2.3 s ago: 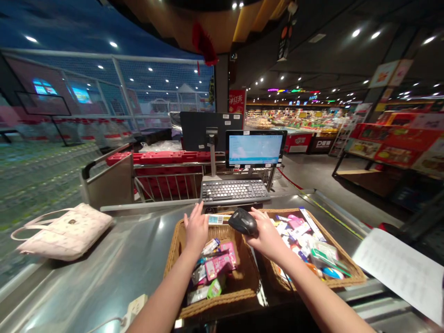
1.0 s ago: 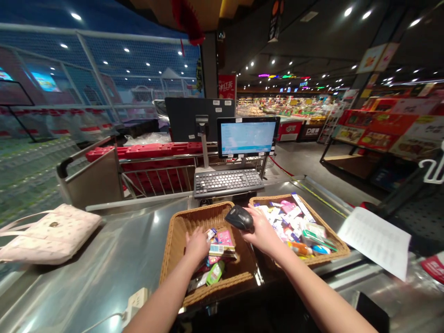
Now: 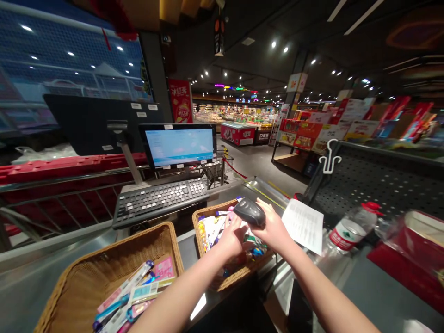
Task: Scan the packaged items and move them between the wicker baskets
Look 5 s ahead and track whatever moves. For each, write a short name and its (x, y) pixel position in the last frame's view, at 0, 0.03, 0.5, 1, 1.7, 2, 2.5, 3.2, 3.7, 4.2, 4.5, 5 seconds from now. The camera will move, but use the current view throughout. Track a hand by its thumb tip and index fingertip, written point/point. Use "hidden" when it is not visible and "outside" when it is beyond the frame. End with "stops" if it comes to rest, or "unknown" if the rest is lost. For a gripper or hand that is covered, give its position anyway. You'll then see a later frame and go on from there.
black handheld barcode scanner: (250, 212) (251, 211) (259, 208) (260, 209) (251, 206) (237, 204) (211, 201) (180, 216) (167, 227) (149, 241) (143, 247) (150, 246)
slim green pack: (251, 240) (251, 240) (251, 240) (255, 237) (228, 211) (214, 206) (187, 197) (160, 204) (144, 216) (124, 238) (122, 252) (145, 261)
left hand: (253, 244)/(252, 225) (255, 244)/(254, 224) (254, 247)/(255, 228) (246, 238)/(248, 233) (222, 218)/(221, 209) (209, 212)/(207, 204) (179, 204)/(177, 195) (148, 213)/(147, 203) (128, 227)/(127, 217) (102, 255)/(104, 243) (101, 268)/(104, 256) (129, 273)/(128, 266)
right hand: (252, 226)/(249, 206) (253, 225)/(250, 206) (262, 220)/(259, 203) (262, 220)/(259, 203) (253, 219)/(251, 202) unknown

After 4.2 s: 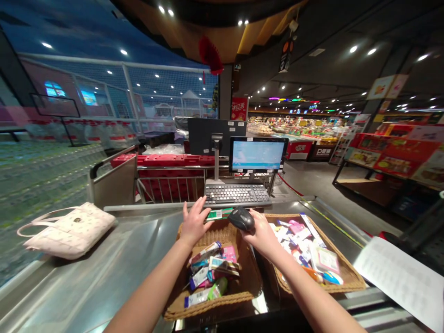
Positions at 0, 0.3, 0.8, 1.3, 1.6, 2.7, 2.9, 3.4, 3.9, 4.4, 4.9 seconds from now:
black handheld barcode scanner: (242, 220) (236, 223) (237, 225) (237, 228) (244, 228) (320, 217) (320, 215) (312, 210) (309, 209) (304, 210) (291, 213)
slim green pack: (218, 214) (214, 223) (223, 237) (224, 250) stops
orange glue bottle: (312, 275) (312, 275) (312, 275) (312, 275) (312, 275) (312, 275) (304, 264) (289, 228) (277, 207) (270, 198) (262, 192)
left hand: (210, 219)/(212, 212) (207, 228)/(209, 221) (216, 240)/(216, 235) (218, 251)/(220, 245) (215, 257)/(219, 248) (301, 273)/(304, 261) (299, 266)/(302, 261) (281, 231)/(284, 227) (270, 210)/(271, 204) (264, 202)/(263, 197) (256, 198)/(255, 194)
right hand: (246, 232)/(240, 222) (240, 235)/(235, 224) (240, 236)/(237, 227) (241, 240)/(237, 231) (247, 239)/(244, 230) (321, 227)/(321, 212) (321, 226)/(322, 210) (313, 220)/(313, 204) (312, 220)/(308, 205) (308, 221)/(303, 206) (298, 227)/(288, 207)

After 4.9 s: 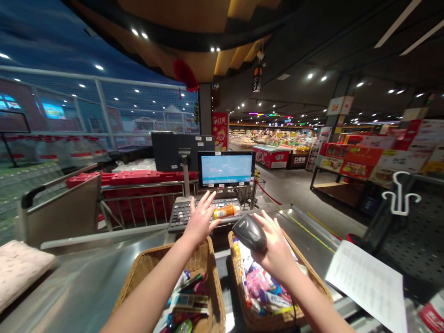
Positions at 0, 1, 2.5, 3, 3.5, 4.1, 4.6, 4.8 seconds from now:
black handheld barcode scanner: (250, 233) (233, 241) (194, 264) (195, 264) (232, 253) (306, 247) (314, 245) (312, 244)
orange glue bottle: (225, 211) (208, 217) (162, 275) hidden hidden (171, 275) stops
square pink and white pack: (294, 277) (294, 277) (294, 277) (294, 277) (294, 277) (294, 277) (300, 271) (297, 268)
left hand: (218, 219)/(218, 213) (200, 224)/(200, 219) (156, 281)/(155, 277) (157, 293)/(156, 284) (179, 268)/(176, 265) (279, 288)/(279, 251) (294, 287)/(294, 260) (291, 283)/(290, 257)
right hand: (257, 249)/(248, 226) (241, 256)/(231, 234) (200, 279)/(194, 260) (200, 280)/(193, 258) (237, 272)/(228, 249) (309, 263)/(306, 241) (319, 260)/(313, 240) (316, 258)/(311, 238)

